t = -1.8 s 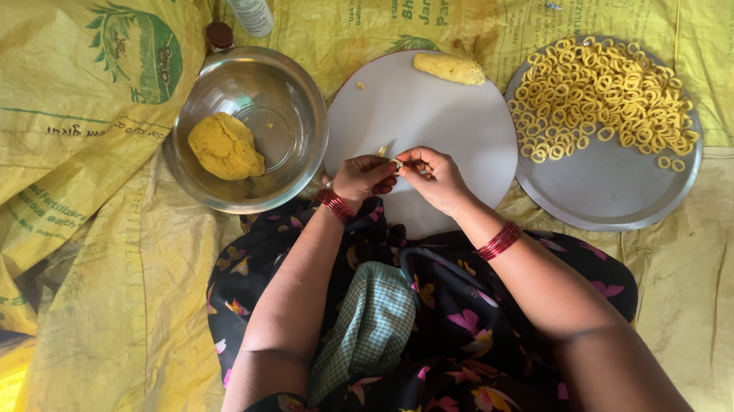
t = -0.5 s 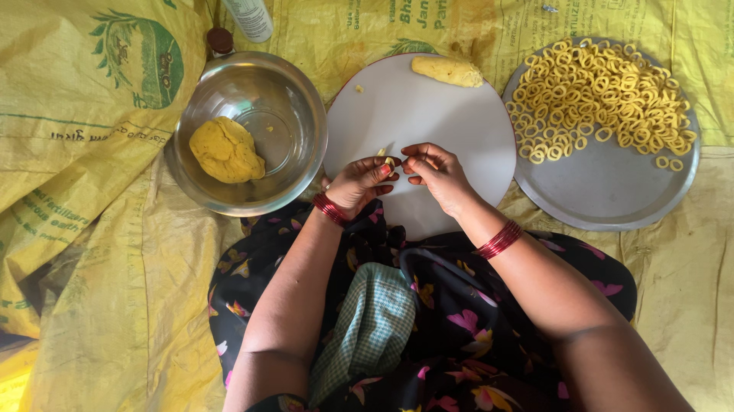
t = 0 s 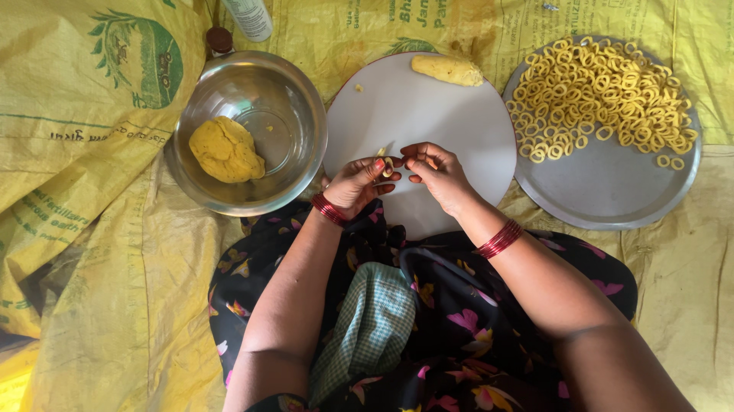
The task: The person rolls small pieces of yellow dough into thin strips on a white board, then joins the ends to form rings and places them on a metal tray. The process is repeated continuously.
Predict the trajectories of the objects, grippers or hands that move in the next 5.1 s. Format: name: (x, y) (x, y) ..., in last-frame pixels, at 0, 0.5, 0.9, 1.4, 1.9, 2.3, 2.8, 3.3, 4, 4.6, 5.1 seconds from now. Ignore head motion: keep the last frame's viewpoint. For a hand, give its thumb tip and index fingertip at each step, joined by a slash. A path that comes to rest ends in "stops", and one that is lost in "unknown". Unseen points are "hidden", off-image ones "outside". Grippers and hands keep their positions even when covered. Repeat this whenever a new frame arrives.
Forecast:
left hand: (379, 164)/(393, 165) (375, 156)/(396, 166) (377, 158)/(388, 166) (382, 160)/(390, 163) (393, 171)/(395, 162) (391, 170)/(387, 163) (388, 166)/(392, 159) (391, 168)/(391, 165) (392, 173)/(396, 169) (384, 162)/(394, 165) (389, 172)/(394, 167)

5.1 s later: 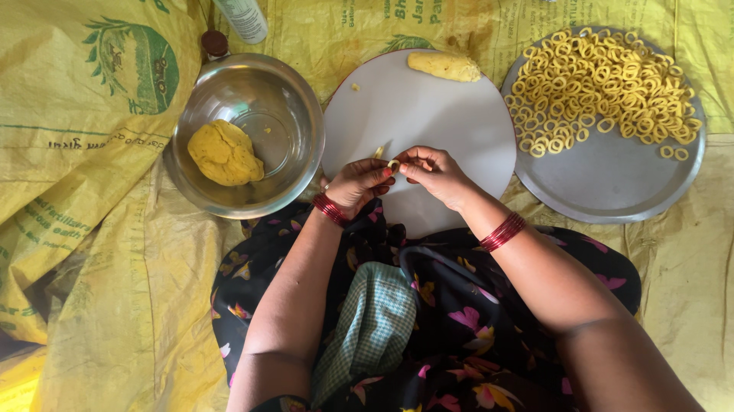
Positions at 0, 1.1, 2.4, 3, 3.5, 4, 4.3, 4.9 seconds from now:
small yellow dough ring: (393, 166) (393, 170) (555, 106) (526, 151) stops
short yellow dough strip: (378, 152) (378, 152) (378, 152) (378, 152) (378, 152) (378, 152) (391, 162) (426, 160)
left hand: (386, 172)/(391, 167) (378, 162)/(392, 169) (371, 155)/(377, 161) (367, 156)/(373, 158) (350, 147)/(350, 146) (353, 145)/(347, 150) (362, 153)/(355, 156) (362, 167)/(356, 168)
right hand: (401, 168)/(396, 164) (402, 168)/(395, 164) (555, 111)/(559, 107) (525, 151)/(528, 148) (532, 135)/(534, 135) (386, 159)/(368, 147) (409, 162)/(405, 159) (443, 166)/(456, 136)

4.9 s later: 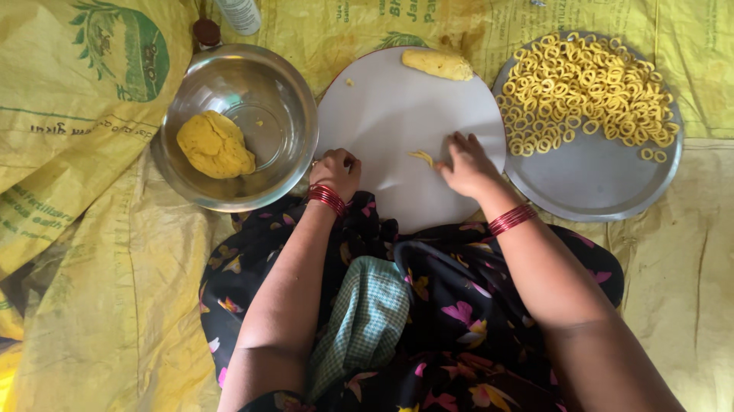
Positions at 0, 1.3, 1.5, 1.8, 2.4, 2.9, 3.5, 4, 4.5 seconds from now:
short yellow dough strip: (424, 157) (440, 136) (431, 147) (433, 147) (435, 152) (439, 157) (433, 149) (428, 143) (433, 141)
right hand: (439, 164)/(451, 134) (409, 177)/(433, 137) (396, 194)/(418, 155) (423, 169)/(459, 136) (434, 170)/(427, 133) (439, 163)/(442, 151) (425, 158)/(422, 139) (409, 162)/(436, 124) (405, 155)/(442, 120)

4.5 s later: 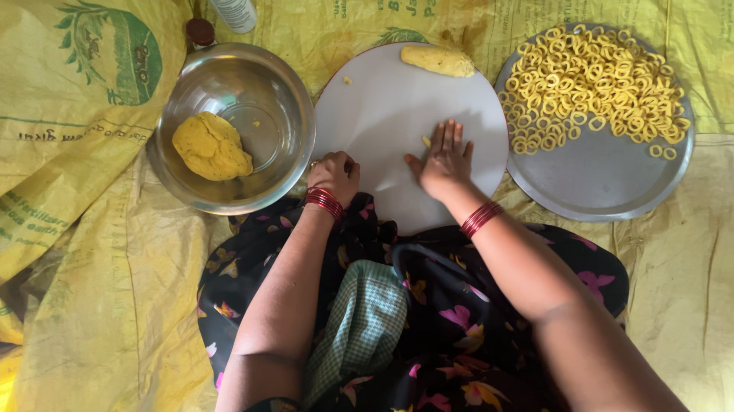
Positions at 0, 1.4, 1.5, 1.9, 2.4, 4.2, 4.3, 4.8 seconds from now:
short yellow dough strip: (429, 142) hidden hidden (428, 176) stops
left hand: (357, 167)/(349, 168) (305, 170)/(300, 167) (270, 162)/(258, 161) (293, 193)/(281, 184) (303, 202)/(306, 188) (158, 311)/(162, 276) (69, 334)/(119, 288) (297, 274)/(297, 250)
right hand: (403, 155)/(439, 120) (371, 221)/(387, 175) (386, 212)/(404, 169) (479, 150)/(480, 141) (530, 136)/(497, 134) (600, 180)/(569, 172) (598, 182)/(567, 172) (588, 194)/(562, 184)

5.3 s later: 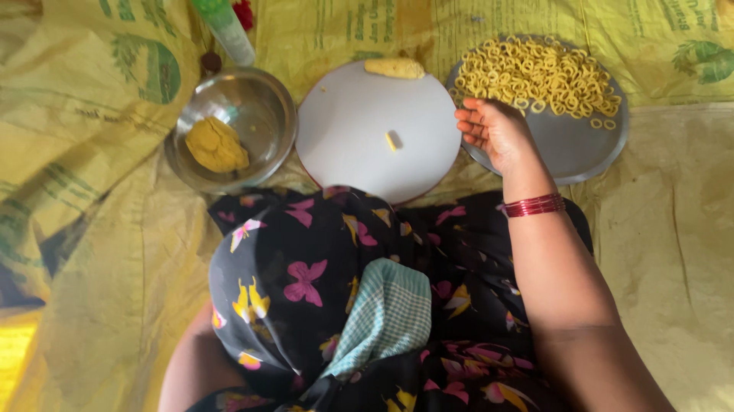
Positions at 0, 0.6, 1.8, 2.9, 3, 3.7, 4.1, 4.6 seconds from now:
short yellow dough strip: (391, 141) (391, 141) hidden (386, 100) (374, 110) (373, 114) (382, 106) (384, 109)
left hand: (259, 248)/(256, 237) (272, 257)/(270, 253) (270, 71)/(263, 52) (316, 69)/(307, 78) stops
right hand: (480, 102)/(467, 103) (437, 100)/(431, 105) (365, 159)/(377, 128) (367, 132)/(389, 104) (355, 146)/(374, 118) (357, 148)/(375, 120) (368, 138)/(389, 110) (369, 128)/(393, 108)

